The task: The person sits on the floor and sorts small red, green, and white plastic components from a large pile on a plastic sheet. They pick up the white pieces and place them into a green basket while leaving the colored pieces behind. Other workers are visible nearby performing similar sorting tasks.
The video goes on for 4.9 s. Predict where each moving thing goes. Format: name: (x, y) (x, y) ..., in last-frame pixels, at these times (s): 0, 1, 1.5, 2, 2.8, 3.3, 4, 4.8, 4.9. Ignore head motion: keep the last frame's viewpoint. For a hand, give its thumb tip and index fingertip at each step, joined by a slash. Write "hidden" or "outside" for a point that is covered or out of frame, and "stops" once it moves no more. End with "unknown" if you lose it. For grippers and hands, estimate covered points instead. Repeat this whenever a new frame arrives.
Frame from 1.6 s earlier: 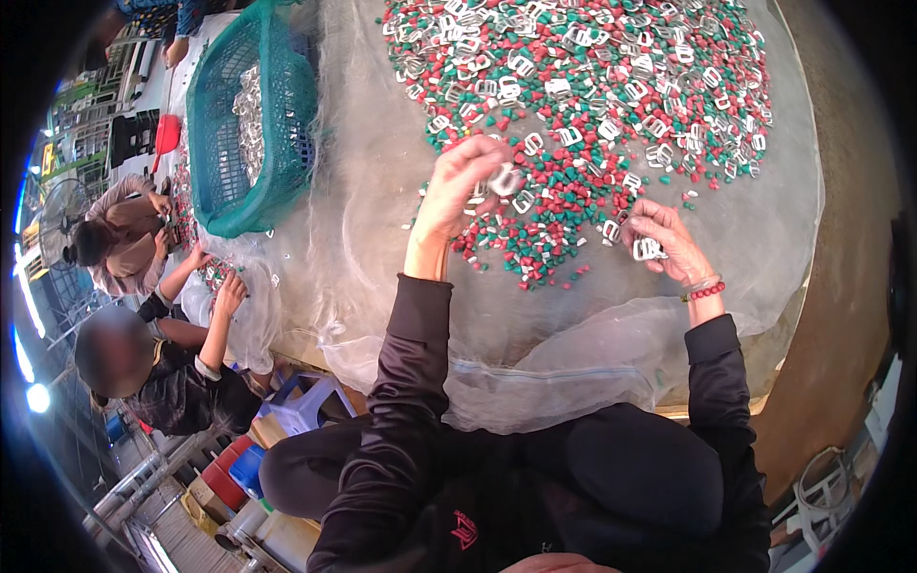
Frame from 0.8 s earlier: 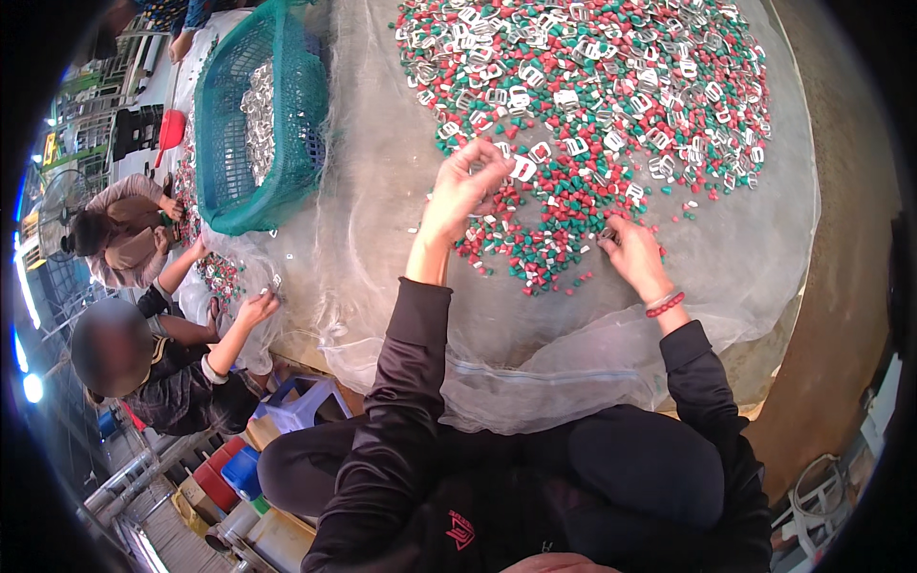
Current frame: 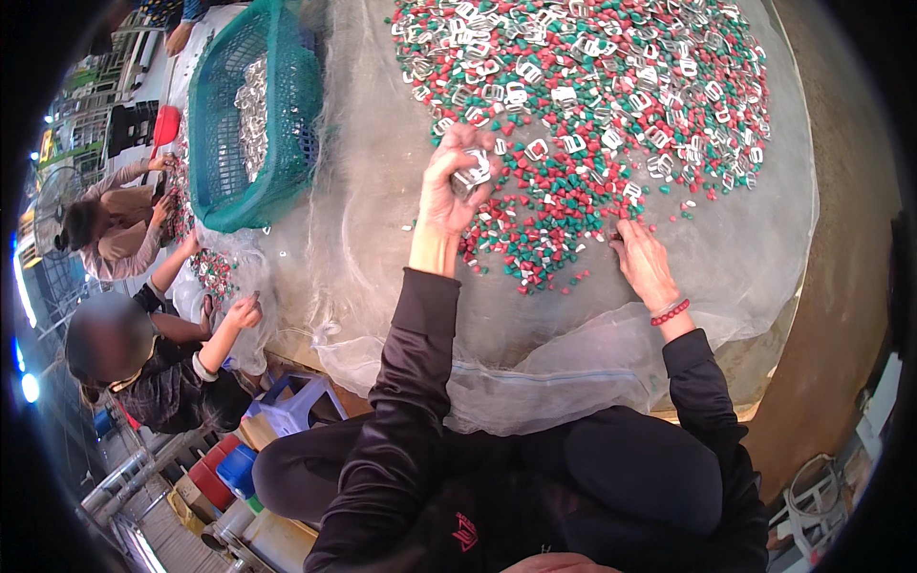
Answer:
bunch of silver-white buckles: (471, 172) (464, 167) (461, 164) hidden hidden (526, 180) (547, 182) hidden hidden
bunch of silver-white buckles: hidden (678, 221) (677, 210) (674, 196) (661, 184) (654, 178) hidden hidden hidden
left hand: (474, 149)/(471, 141) (603, 179)/(608, 169) (457, 127)/(470, 135) (521, 174)/(514, 165) (503, 153)/(490, 137) (518, 136)/(539, 142) (514, 154)/(540, 141) (581, 193)/(582, 174) (581, 194)/(581, 175)
right hand: (616, 243)/(620, 229) (667, 189)/(661, 183) (629, 212)/(634, 197) (668, 178)/(663, 162) (612, 157)/(610, 156) (639, 152)/(635, 155) (601, 204)/(580, 163) (655, 167)/(677, 125) (632, 177)/(638, 143)

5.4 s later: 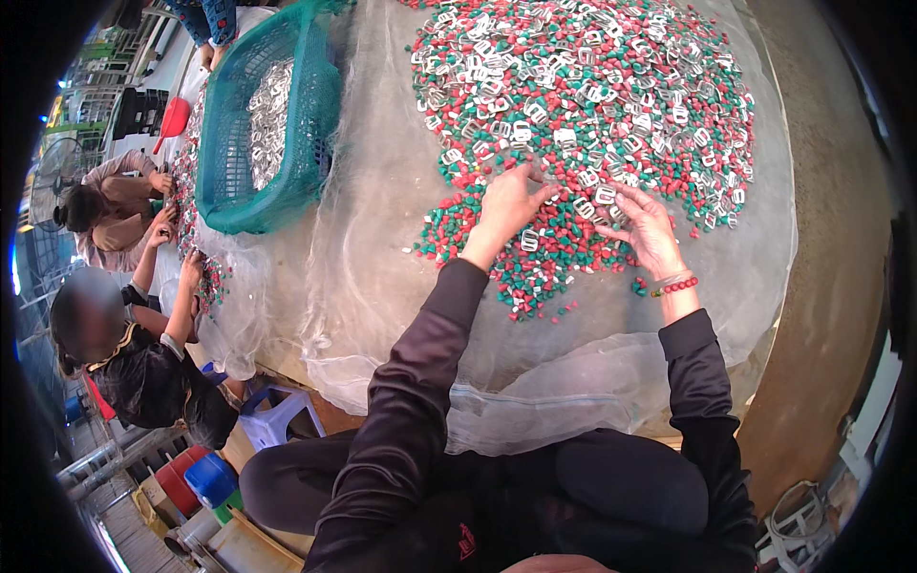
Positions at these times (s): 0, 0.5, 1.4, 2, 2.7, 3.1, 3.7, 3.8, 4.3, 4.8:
bunch of silver-white buckles: hidden (515, 213) (517, 251) (564, 219) (530, 225) hidden hidden hidden (546, 206) hidden
bunch of silver-white buckles: (613, 209) (620, 209) (621, 215) (589, 209) (675, 210) (662, 213) (647, 216) (650, 220) (691, 226) hidden
left hand: (553, 191)/(532, 180) (524, 180)/(537, 193) (526, 228)/(526, 230) (570, 203)/(568, 206) (527, 188)/(541, 204) (584, 209)/(571, 196) (609, 224)/(612, 205) (606, 223)/(606, 207) (558, 172)/(561, 188) (585, 201)/(573, 187)
right hand: (621, 196)/(611, 184) (633, 195)/(624, 183) (631, 204)/(630, 197) (596, 215)/(590, 195) (695, 189)/(682, 190) (607, 219)/(620, 206) (646, 220)/(639, 216) (646, 219)/(640, 219) (717, 200)/(695, 210) (622, 215)/(632, 208)

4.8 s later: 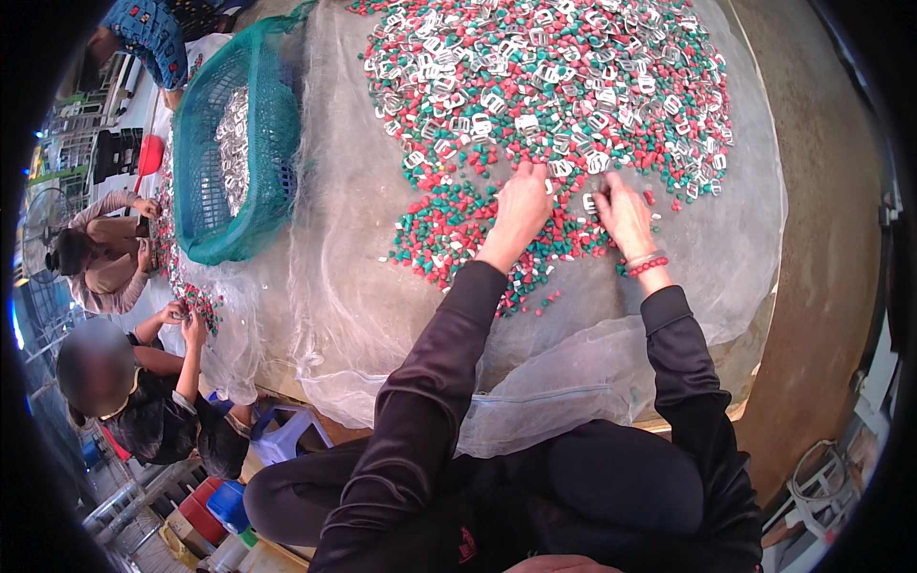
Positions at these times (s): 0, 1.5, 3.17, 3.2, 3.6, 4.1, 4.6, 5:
bunch of silver-white buckles: hidden hidden hidden hidden (477, 206) (509, 192) (533, 182) (563, 219)
bunch of silver-white buckles: hidden hidden hidden hidden (627, 216) (606, 201) (622, 195) (608, 201)
left hand: (558, 186)/(543, 174) (574, 221)/(573, 205) (565, 169)/(557, 160) (566, 178)/(557, 171) (475, 185)/(484, 186) (526, 98)/(517, 101) (551, 185)/(541, 183) (541, 181)/(575, 179)
right hand: (598, 195)/(609, 187) (589, 172)/(601, 163) (574, 216)/(567, 212) (578, 216)/(567, 216) (611, 185)/(595, 188) (603, 179)/(598, 182) (664, 155)/(606, 141) (616, 173)/(604, 188)

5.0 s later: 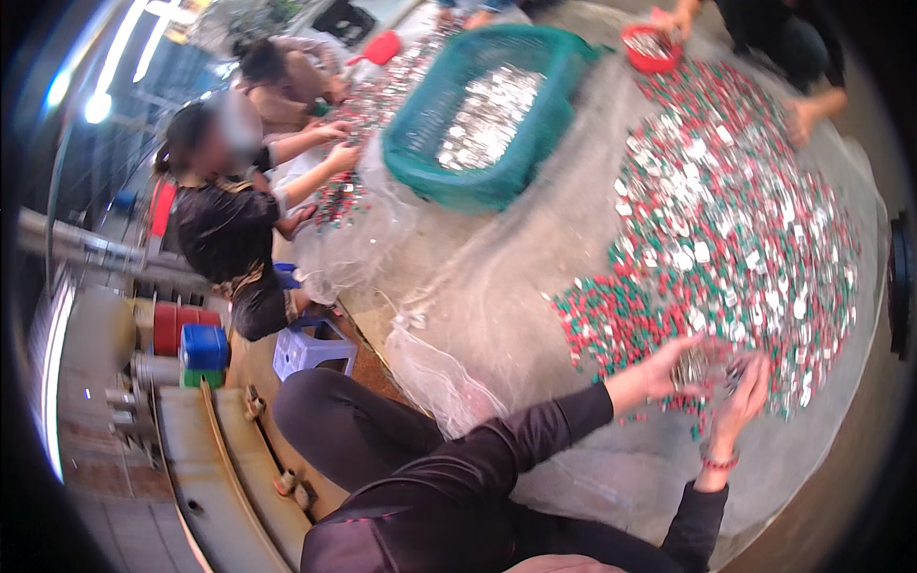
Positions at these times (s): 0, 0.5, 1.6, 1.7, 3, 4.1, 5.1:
bunch of silver-white buckles: (693, 367) (579, 155) hidden hidden hidden hidden hidden
left hand: (701, 330)/(719, 345) (538, 131)/(574, 118) (681, 324)/(706, 293) (684, 334)/(703, 304) (455, 126)/(457, 119) (444, 133)/(451, 128) (448, 137)/(445, 140)
right hand: (754, 360)/(739, 365) (777, 358)/(760, 355) (700, 342)/(716, 314) (698, 353)/(713, 326) (690, 365)/(692, 330) (775, 393)/(765, 389) (776, 398)/(779, 387)

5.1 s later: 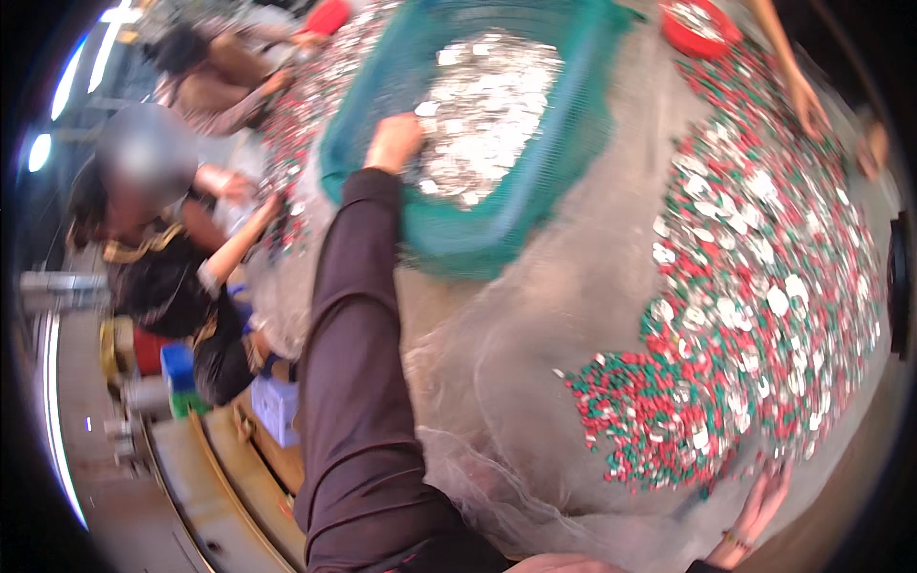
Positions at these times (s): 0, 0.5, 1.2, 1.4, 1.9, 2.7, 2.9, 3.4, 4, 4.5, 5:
bunch of silver-white buckles: hidden (754, 484) (741, 482) (742, 466) (739, 471) (718, 478) (712, 480) (699, 484) (734, 492) (712, 486) (717, 484)
left hand: (413, 131)/(409, 135) (389, 131)/(385, 128) (408, 91)/(402, 79) (644, 283)/(673, 277) (744, 463)/(755, 445) (718, 482)/(722, 465) (703, 470)/(700, 453) (710, 457)/(710, 442) (693, 467)/(691, 489) (659, 424)/(653, 404) (680, 431)/(677, 423)
right hand: (783, 463)/(787, 445) (778, 474)/(772, 454) (757, 468)/(746, 462) (766, 454)/(759, 440) (768, 461)/(764, 445) (713, 475)/(718, 445) (729, 469)/(735, 442) (709, 462)/(706, 458) (751, 485)/(754, 459) (722, 468)/(714, 456) (723, 474)/(719, 464)

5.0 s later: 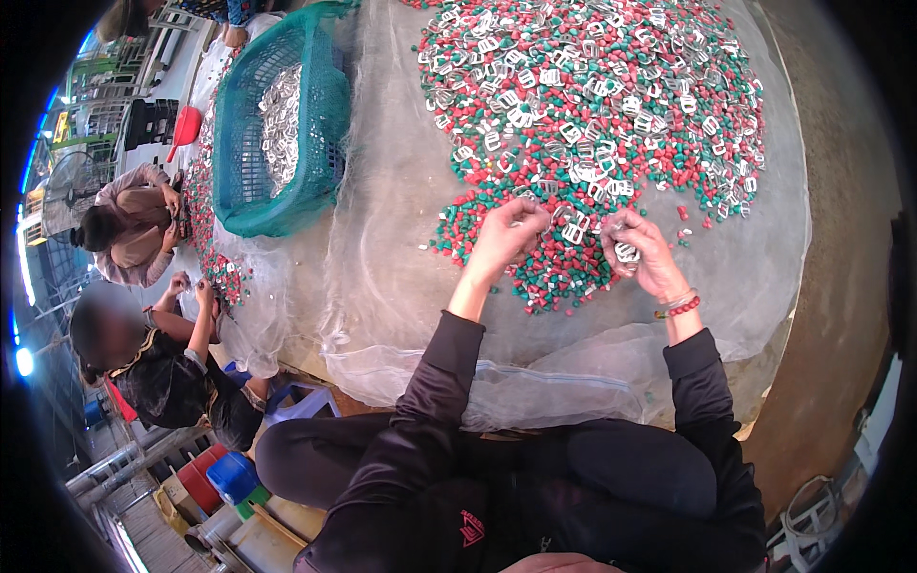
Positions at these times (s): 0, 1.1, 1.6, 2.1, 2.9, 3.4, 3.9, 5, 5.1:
bunch of silver-white buckles: (625, 248) (657, 247) (651, 241) (645, 236) (689, 203) (670, 211) (650, 218) (647, 239) (647, 240)
bunch of silver-white buckles: hidden (545, 206) (525, 227) (533, 214) (546, 192) (532, 191) hidden hidden (540, 187)
left hand: (543, 225)/(541, 223) (566, 211)/(555, 207) (512, 177)/(527, 211) (579, 231)/(567, 218) (561, 182)/(569, 170) (533, 174)/(541, 177) (534, 201)/(518, 189) (555, 193)/(547, 184) (560, 188)/(552, 181)
right hand: (618, 233)/(609, 230) (658, 229)/(660, 235) (648, 228)/(650, 224) (641, 207)/(626, 211) (692, 179)/(673, 152) (617, 191)/(628, 184) (645, 202)/(643, 198) (622, 228)/(627, 227) (650, 219)/(645, 223)

